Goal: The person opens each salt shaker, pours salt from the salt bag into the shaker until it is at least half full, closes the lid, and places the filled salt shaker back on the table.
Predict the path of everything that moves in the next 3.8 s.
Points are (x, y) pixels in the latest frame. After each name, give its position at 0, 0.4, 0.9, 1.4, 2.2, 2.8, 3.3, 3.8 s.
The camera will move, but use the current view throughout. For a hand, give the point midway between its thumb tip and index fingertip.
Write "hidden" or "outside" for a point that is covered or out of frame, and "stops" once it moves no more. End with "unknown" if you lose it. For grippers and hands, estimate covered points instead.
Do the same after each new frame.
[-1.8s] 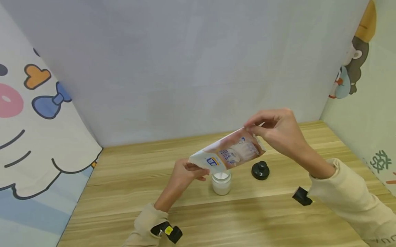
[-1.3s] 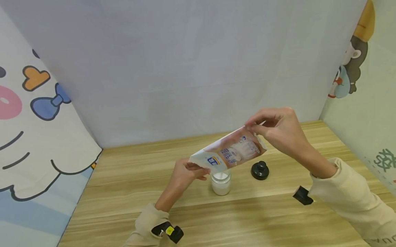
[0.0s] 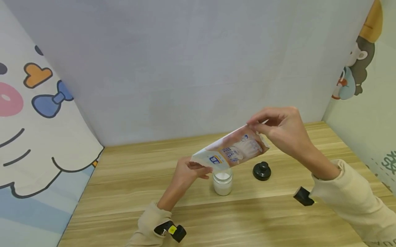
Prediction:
pink and white salt bag: (232, 148) (232, 148) (232, 148) (232, 149) (238, 150) (244, 154) (255, 164) (248, 172)
left hand: (209, 163) (209, 163) (209, 163) (210, 163) (210, 162) (210, 159) (218, 155) (219, 148)
right hand: (244, 125) (244, 125) (243, 124) (244, 126) (256, 128) (272, 137) (284, 161) (274, 182)

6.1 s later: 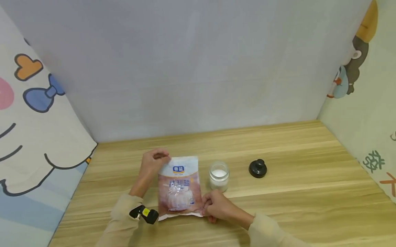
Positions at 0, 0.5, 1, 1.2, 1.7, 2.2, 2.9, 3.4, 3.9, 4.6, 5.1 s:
black salt shaker lid: (258, 169) (258, 169) (258, 169) (258, 169) (258, 169) (258, 169) (258, 169) (258, 169) (258, 169) (247, 162) (226, 165)
left hand: (169, 155) (167, 159) (164, 158) (161, 157) (165, 156) (180, 162) (204, 170) (213, 173) (216, 172) stops
right hand: (201, 206) (196, 205) (194, 205) (195, 207) (201, 213) (233, 191) (256, 167) (251, 162) (250, 165) (240, 159) (220, 162)

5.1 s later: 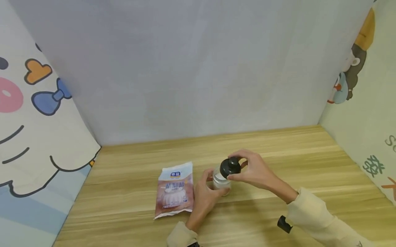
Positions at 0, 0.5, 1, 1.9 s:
black salt shaker lid: (230, 167) (223, 171) stops
right hand: (223, 165) (216, 169) stops

